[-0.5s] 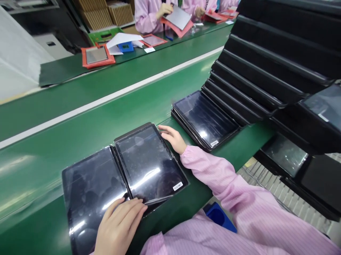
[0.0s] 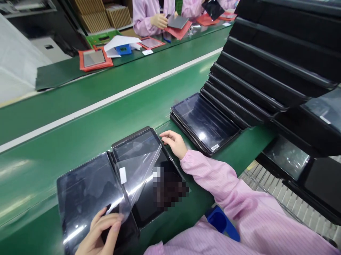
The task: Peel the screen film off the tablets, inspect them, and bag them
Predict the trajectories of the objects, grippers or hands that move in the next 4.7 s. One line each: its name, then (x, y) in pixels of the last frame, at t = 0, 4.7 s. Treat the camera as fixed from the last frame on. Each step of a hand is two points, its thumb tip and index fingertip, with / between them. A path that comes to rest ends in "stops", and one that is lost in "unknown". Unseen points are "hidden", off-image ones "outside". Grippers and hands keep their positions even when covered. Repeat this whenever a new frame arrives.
black tablet with white label: (149, 175) (133, 196)
left hand: (118, 220)/(120, 224) (115, 200)/(106, 201)
right hand: (161, 138)/(160, 136) (242, 159)/(245, 158)

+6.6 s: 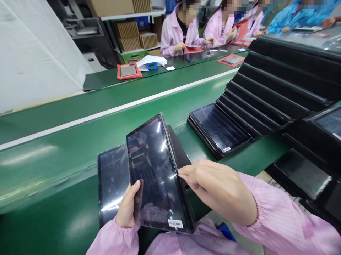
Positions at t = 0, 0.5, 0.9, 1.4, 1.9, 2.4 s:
left hand: (140, 183)/(136, 178) (144, 183)/(139, 180) (148, 183)/(143, 182) (145, 184)/(138, 182) (143, 184)/(135, 181) (144, 183)/(139, 181)
right hand: (188, 175)/(195, 194) (195, 175)/(202, 196) (197, 176)/(208, 186) (199, 174)/(209, 192) (196, 178)/(192, 189) (196, 180)/(198, 194)

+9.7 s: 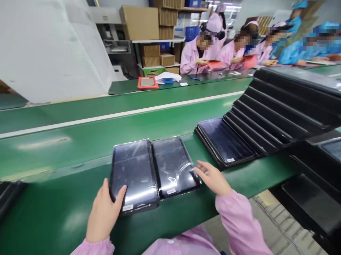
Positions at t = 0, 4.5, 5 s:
black tablet with white label: (134, 175) (100, 163) (100, 163)
black tablet with white label: hidden (137, 147) (200, 168)
clear screen film: hidden (137, 147) (200, 168)
right hand: (195, 169)/(195, 166) (166, 100)/(162, 106) (203, 130)/(200, 133)

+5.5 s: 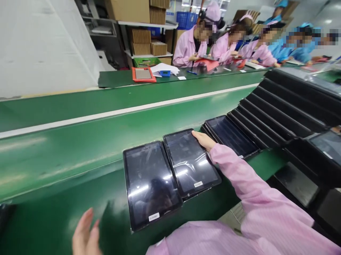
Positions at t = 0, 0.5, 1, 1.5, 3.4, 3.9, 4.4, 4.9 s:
black tablet with white label: (151, 184) (147, 182) (146, 180) (148, 177) stops
clear screen film: (151, 184) (150, 179) (151, 179) (150, 181) (148, 172) (133, 188) (150, 176) (150, 176)
right hand: (191, 132)/(187, 136) (190, 135)/(192, 126) (152, 142)/(151, 140) (154, 143)/(159, 146) (139, 153)/(134, 152) (149, 136)/(144, 131) (183, 139)/(180, 131) (197, 140)/(195, 137)

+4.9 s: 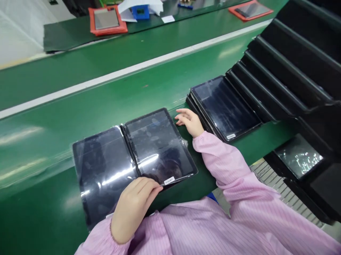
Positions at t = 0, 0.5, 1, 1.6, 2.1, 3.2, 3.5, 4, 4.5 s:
clear screen film: (159, 149) (138, 155) (130, 158) (156, 155) (158, 155) (152, 149) (155, 151) (163, 161) (191, 151)
left hand: (160, 186)/(159, 190) (136, 191)/(135, 196) (137, 196)/(141, 196) (148, 197)/(154, 182) (148, 187)/(155, 181) (149, 186)/(154, 179) (148, 186)/(155, 178) (146, 187)/(148, 171) (138, 188)/(130, 172)
right hand: (177, 117)/(177, 112) (178, 124)/(174, 122) (183, 121)/(178, 120) (176, 124)/(169, 130) (173, 135)/(167, 134) (164, 135)/(156, 126) (166, 124)/(163, 114) (173, 125)/(175, 124) (183, 112)/(194, 123)

